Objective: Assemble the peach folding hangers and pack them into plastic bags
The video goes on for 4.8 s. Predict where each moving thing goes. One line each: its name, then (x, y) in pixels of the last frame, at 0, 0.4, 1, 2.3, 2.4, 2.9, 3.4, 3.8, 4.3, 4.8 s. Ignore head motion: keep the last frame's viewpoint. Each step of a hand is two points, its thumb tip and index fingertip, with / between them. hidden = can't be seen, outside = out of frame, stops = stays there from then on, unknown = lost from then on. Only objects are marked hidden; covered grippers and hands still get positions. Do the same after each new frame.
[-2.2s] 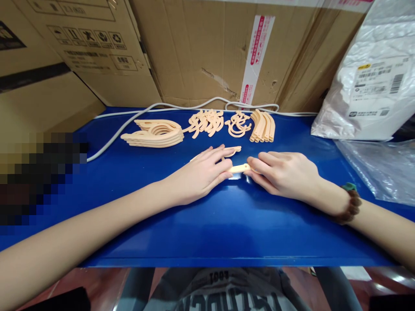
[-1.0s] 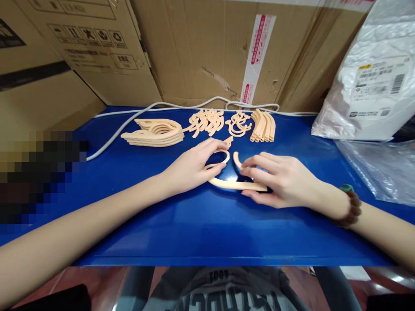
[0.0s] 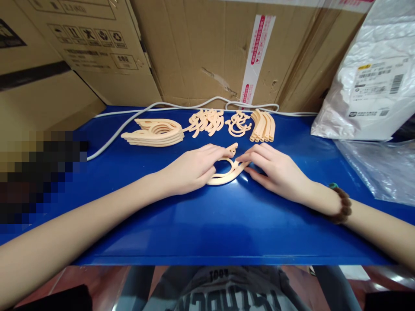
peach folding hanger: (224, 171) (232, 170) (228, 160) (153, 126) stops
left hand: (217, 164)/(233, 160) (222, 179)/(238, 155) (227, 175)/(231, 140) (149, 135)/(152, 116) (149, 136)/(153, 116) (142, 138)/(151, 109) (139, 138)/(146, 112) (139, 138)/(148, 114) (140, 115)/(145, 108) (142, 122)/(145, 117)
right hand: (247, 169)/(238, 163) (239, 189)/(232, 156) (249, 157)/(249, 142) (245, 165)/(244, 155) stops

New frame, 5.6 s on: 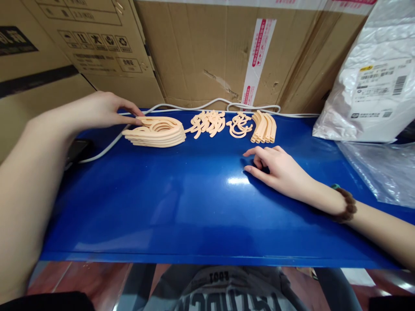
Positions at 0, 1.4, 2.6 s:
left hand: (142, 119)/(139, 120) (142, 121)/(142, 118) (144, 126)/(149, 122)

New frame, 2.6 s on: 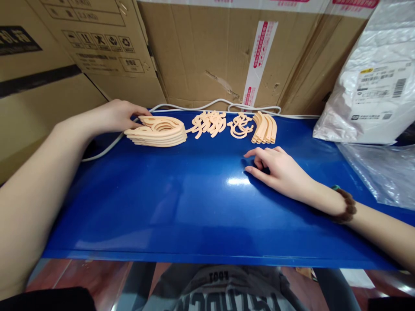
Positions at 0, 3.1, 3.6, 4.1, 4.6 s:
left hand: (145, 126)/(150, 122) (129, 96)/(130, 90) (226, 178)/(235, 160) (227, 176)/(235, 160) (231, 171)/(237, 150)
right hand: (247, 168)/(245, 160) (245, 170)/(244, 161) (245, 170)/(241, 160) (269, 120)/(279, 114) (276, 121)/(276, 113)

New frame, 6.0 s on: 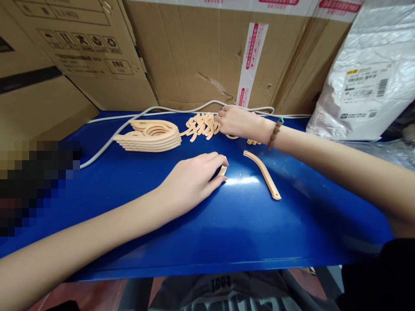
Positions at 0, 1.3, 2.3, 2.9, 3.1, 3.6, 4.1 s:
curved peach hanger arm: (217, 173) (203, 163) (204, 159) (203, 159) (203, 160) (205, 163) (198, 170)
peach hanger hook: (228, 131) (245, 137) (246, 135) (245, 137) (247, 138) (250, 137) (238, 137)
left hand: (223, 175)/(225, 169) (221, 165)/(215, 164) (224, 161)/(222, 166) (223, 166)/(223, 159) (223, 166)/(223, 160) (227, 168)/(225, 163) (224, 166)/(225, 165)
right hand: (223, 124)/(226, 130) (233, 146)/(238, 144) (237, 148)/(240, 139) (237, 151)/(243, 144) (236, 151)/(243, 144) (237, 155)/(248, 144) (229, 168)/(237, 155)

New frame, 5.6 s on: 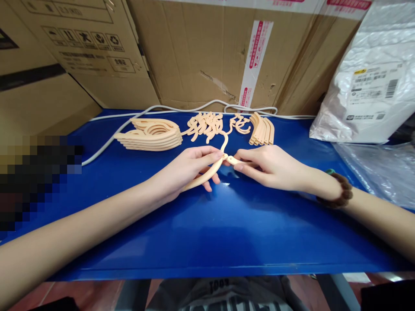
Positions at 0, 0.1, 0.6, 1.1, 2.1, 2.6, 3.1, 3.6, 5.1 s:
curved peach hanger arm: (200, 180) (200, 180) (196, 178) (199, 179) (194, 173) (191, 170) (192, 171) (221, 183) (250, 185)
curved peach hanger arm: (256, 165) (256, 165) (255, 163) (255, 164) (257, 166) (240, 144) (235, 143) (240, 145) (251, 154)
peach hanger hook: (225, 138) (225, 138) (230, 140) (231, 138) (238, 144) (233, 144) (227, 142) (235, 151) (247, 163)
left hand: (227, 154)/(229, 163) (227, 156)/(228, 164) (227, 158)/(229, 164) (227, 160)/(226, 166) (231, 170)/(227, 173) (229, 172)/(218, 170) (230, 173)/(217, 172) (234, 186)/(229, 175) (204, 117)/(202, 116)
right hand: (234, 167)/(243, 172) (234, 167)/(237, 171) (233, 169)/(232, 169) (232, 172)/(231, 172) (232, 173)/(236, 178) (243, 149)/(242, 144) (235, 159)/(232, 150) (246, 157)/(243, 155) (234, 191)/(232, 184)

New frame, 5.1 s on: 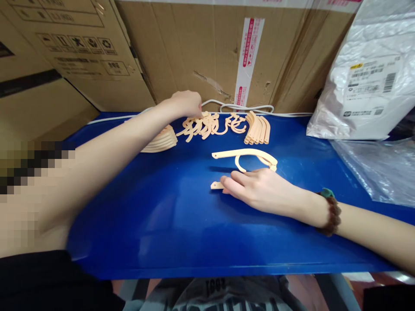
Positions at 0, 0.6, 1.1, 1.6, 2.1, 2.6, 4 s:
curved peach hanger arm: (243, 184) (251, 167) (248, 168) (247, 169) (247, 170) (245, 171) (237, 156)
curved peach hanger arm: (245, 153) (252, 137) (250, 143) (250, 138) (250, 140) (246, 144) (240, 126)
peach hanger hook: (240, 162) (248, 147) (246, 152) (245, 148) (245, 149) (242, 153) (246, 137)
small peach hanger clip: (201, 115) (224, 153) (212, 165) (212, 166) (214, 169) (214, 170) (205, 161)
left hand: (200, 117)/(198, 116) (212, 158)/(219, 157) (212, 168)/(210, 168) (213, 168)/(210, 172) (219, 172)/(207, 171) (219, 172)/(204, 173) (212, 161)/(201, 163)
right hand: (226, 190)/(226, 183) (233, 172)/(240, 172) (231, 173)/(232, 167) (232, 174)/(231, 166) (231, 173)/(230, 167) (232, 175)/(230, 169) (246, 148)/(248, 144)

